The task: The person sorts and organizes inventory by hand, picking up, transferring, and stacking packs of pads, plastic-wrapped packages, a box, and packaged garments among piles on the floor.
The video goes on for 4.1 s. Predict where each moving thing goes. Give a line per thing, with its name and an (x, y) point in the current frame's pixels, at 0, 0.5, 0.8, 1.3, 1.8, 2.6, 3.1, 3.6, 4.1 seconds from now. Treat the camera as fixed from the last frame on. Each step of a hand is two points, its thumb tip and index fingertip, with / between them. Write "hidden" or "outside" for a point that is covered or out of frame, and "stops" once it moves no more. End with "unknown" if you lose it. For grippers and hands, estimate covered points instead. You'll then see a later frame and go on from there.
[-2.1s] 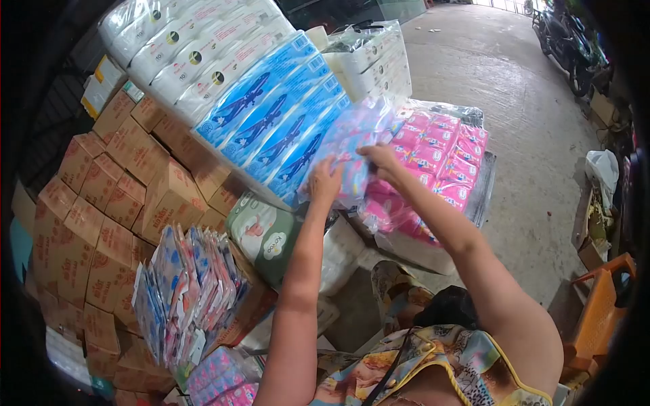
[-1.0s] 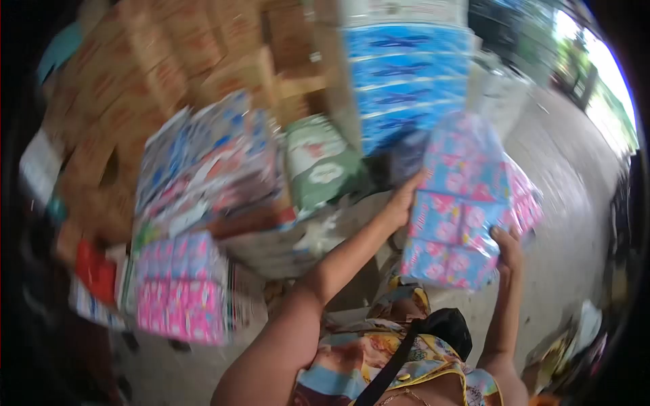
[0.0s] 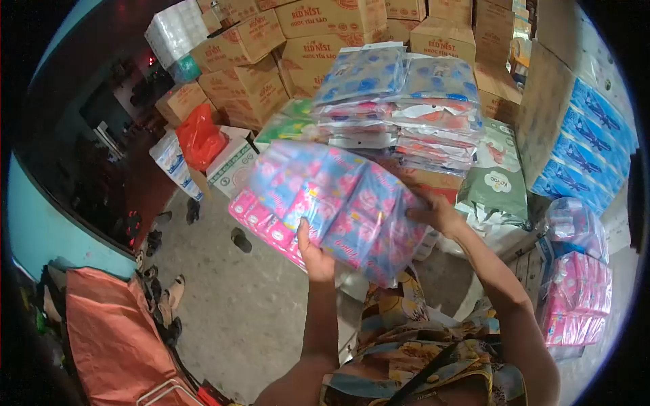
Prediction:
blue and pink pad multipack: (337, 208) (316, 166) (319, 167) (312, 161) (331, 167) stops
pink pad multipack: (569, 294) (569, 294) (569, 294) (569, 294) (569, 294) (584, 288) (580, 290) (577, 280) (543, 198)
left hand: (302, 219)/(318, 204) (306, 167)/(284, 166) (308, 167)/(292, 164) (296, 168)/(282, 163) (422, 185)/(421, 172) (559, 266)/(550, 259) (554, 277)/(547, 273) (548, 255)/(545, 260) (487, 211)/(496, 200)
right hand: (412, 214)/(410, 188) (373, 189)/(375, 172) (362, 214)/(365, 192) (401, 230)/(403, 208) (585, 283)/(588, 279) (587, 293)/(592, 314) (586, 298)/(586, 314) (589, 288)/(589, 282) (571, 219)/(568, 196)

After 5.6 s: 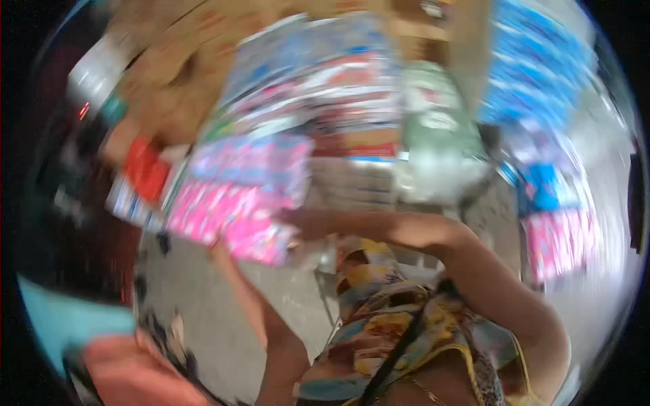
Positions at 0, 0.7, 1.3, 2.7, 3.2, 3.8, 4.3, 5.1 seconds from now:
pink pad multipack: (232, 220) (215, 226) stops
pink pad multipack: (561, 244) (561, 244) (561, 244) (567, 271) (571, 233) (498, 118) (282, 188) (245, 157)
left hand: (216, 228)/(207, 230) (452, 185)/(451, 167) (497, 212)/(498, 196) (548, 254)/(544, 268) (557, 175)/(565, 197) (455, 172)/(472, 149) (242, 229)/(257, 203) (241, 167)/(226, 163)
right hand: (292, 243)/(271, 216) outside/(319, 387) (431, 360)/(401, 346) (575, 291)/(571, 280) (592, 275)/(596, 248) (592, 274)/(580, 195) (400, 194)/(390, 167) (306, 182)/(302, 158)

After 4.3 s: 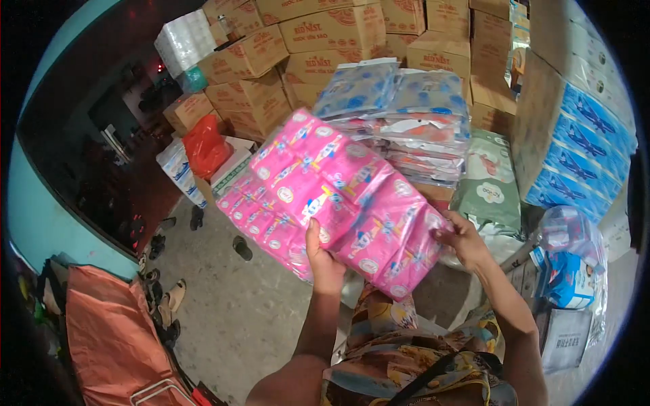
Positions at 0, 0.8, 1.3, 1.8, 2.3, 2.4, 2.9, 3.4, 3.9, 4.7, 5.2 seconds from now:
pink pad multipack: (345, 203) (311, 170) (311, 171) (311, 166) stops
clear bag of blue and pink pads: (571, 231) (571, 231) (571, 231) (571, 231) (567, 233) (568, 233) (551, 257) (543, 271) (521, 256) (262, 199) (276, 203)
left hand: (310, 220)/(327, 206) (308, 176)/(295, 168) (300, 183)/(294, 177) (406, 169)/(405, 158) (511, 258)/(515, 246) (505, 262)/(508, 252) (524, 239)/(526, 250) (513, 264)/(517, 263) (482, 276)/(489, 259) (300, 238)/(292, 228) (295, 234)/(299, 232)
right hand: (437, 234)/(435, 212) (361, 207)/(363, 186) (408, 228)/(404, 218) (561, 244)/(555, 247) (549, 227)/(545, 238) (549, 230)/(546, 239) (554, 275)/(550, 279) (564, 283)/(551, 272) (556, 251)/(550, 242) (286, 198)/(278, 172) (325, 243)/(311, 217)

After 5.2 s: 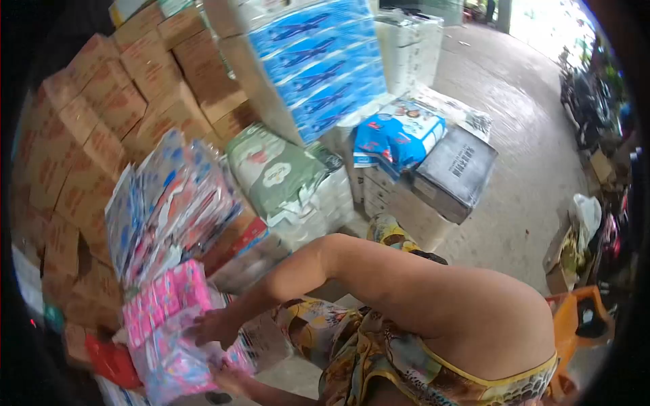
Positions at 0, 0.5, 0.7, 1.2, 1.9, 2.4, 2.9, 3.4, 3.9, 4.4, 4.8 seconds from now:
blue diaper pack: (401, 134) (401, 134) (402, 133) (400, 133) (376, 136) (329, 204) (250, 146) (255, 150) (256, 150) (264, 164) (264, 164)
left hand: (211, 364)/(212, 358) (272, 278)/(271, 275) (308, 245)/(306, 242) (332, 228)/(330, 226) (337, 222)/(348, 227) (287, 250)/(326, 225) (230, 184)/(238, 165) (246, 181)/(248, 165) (244, 185)/(251, 174) (339, 184)/(345, 187) (407, 175)/(404, 180)
right hand: (229, 347)/(198, 344) (368, 198)/(364, 182) (413, 158)/(414, 159) (388, 152)/(390, 161) (409, 115)/(413, 128) (352, 165)/(368, 172) (288, 146)/(296, 146) (284, 146)/(292, 145) (297, 163)/(300, 142) (485, 172)/(494, 175) (478, 193)/(469, 202)

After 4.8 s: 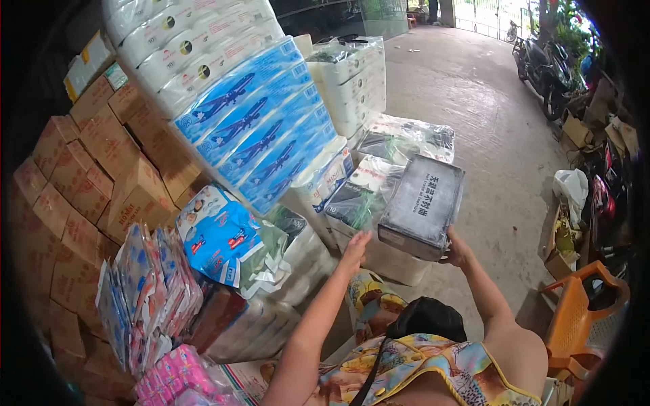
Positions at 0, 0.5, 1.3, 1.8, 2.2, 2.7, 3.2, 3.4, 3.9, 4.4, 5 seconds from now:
gray shoebox: (422, 205) (424, 204) (225, 204) (175, 226) (174, 229) (161, 252) (175, 229) (175, 228) (193, 210) stops
blue dotted raincoat packets: (112, 310) (112, 310) (112, 310) (112, 310) (112, 310) (112, 310) (115, 308) (116, 308) (112, 307) (123, 296) (175, 312)
left hand: (367, 232)/(367, 234) (393, 225)/(383, 217) (270, 285)/(240, 280) (174, 241)/(157, 246) (179, 232)/(167, 233) (165, 283)/(144, 274) (132, 348)/(103, 337) (134, 348)/(107, 336) (118, 340)/(112, 334) (118, 352)/(110, 339) (206, 369)/(183, 359)
right hand: (450, 227)/(443, 233) (448, 227)/(438, 235) (322, 217)/(311, 172) (209, 183)/(213, 195) (227, 185)/(230, 194) (243, 177)/(244, 165) (211, 228)/(207, 222) (202, 251)/(199, 248) (210, 271)/(206, 269) (167, 283)/(172, 298) (184, 309)/(179, 304)

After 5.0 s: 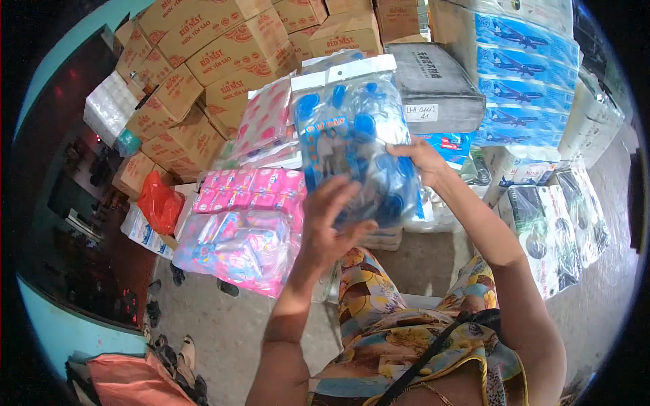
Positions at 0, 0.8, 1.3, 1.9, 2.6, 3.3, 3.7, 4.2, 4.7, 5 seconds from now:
blue dotted raincoat packets: (353, 144) (345, 236) (408, 191) (531, 229) (539, 202) (545, 203) stops
blue dotted raincoat packets: (329, 80) (329, 80) (329, 80) (329, 80) (329, 80) (329, 80) (331, 77) (342, 95) (340, 95) (341, 76)
left hand: (365, 216)/(356, 188) (332, 270)/(321, 260) (385, 220)/(370, 208) (495, 232)/(493, 228) (487, 207)/(485, 200) (497, 115)/(493, 113) (357, 53)/(351, 49) (315, 85)/(305, 83) (315, 84)/(305, 83) (304, 66)/(294, 64)
right hand: (390, 149)/(382, 140) (386, 258)/(386, 247) (440, 236)/(434, 220) (540, 244)/(538, 240) (541, 223)/(544, 223) (510, 148)/(509, 155) (452, 57)/(450, 61) (345, 64)/(354, 73) (340, 73)/(341, 78) (336, 41)/(337, 46)

